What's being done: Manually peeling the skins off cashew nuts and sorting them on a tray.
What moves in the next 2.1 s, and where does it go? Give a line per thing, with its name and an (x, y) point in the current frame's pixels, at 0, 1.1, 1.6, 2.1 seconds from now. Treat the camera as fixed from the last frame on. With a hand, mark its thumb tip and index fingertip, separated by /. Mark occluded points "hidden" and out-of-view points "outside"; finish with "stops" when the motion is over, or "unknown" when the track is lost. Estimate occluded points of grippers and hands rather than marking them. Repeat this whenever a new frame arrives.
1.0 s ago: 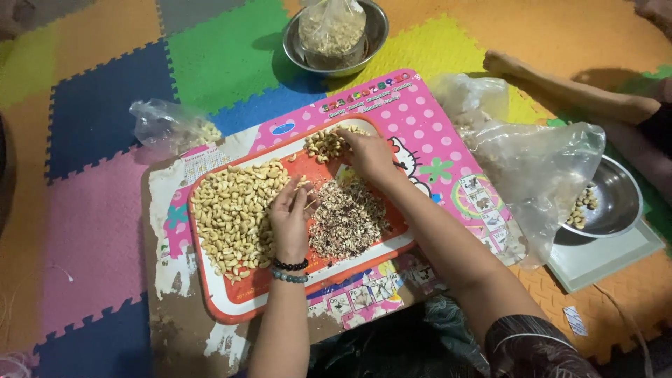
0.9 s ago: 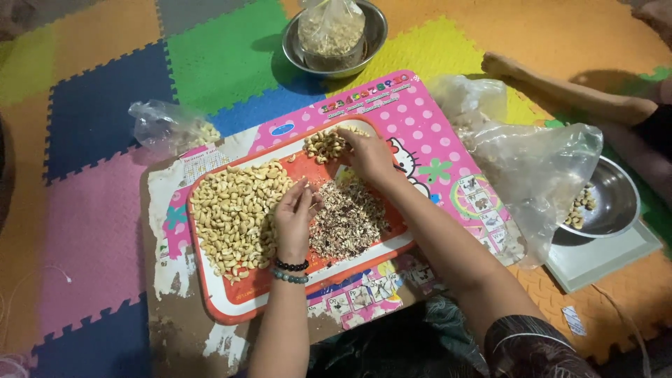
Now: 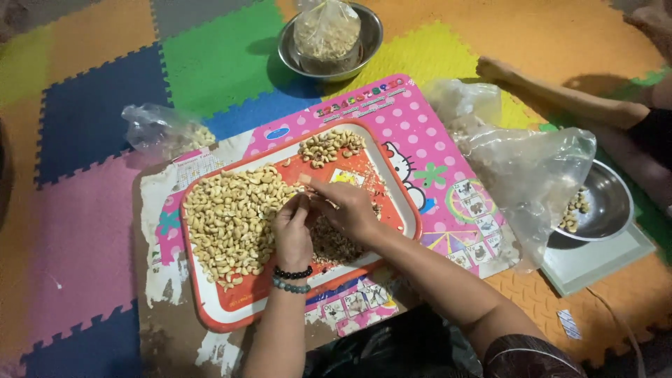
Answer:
left hand: (304, 196)/(307, 193) (321, 199)/(316, 187) (310, 196)/(312, 191) (319, 196)/(314, 189)
right hand: (313, 202)/(305, 177) (314, 196)/(320, 151) stops

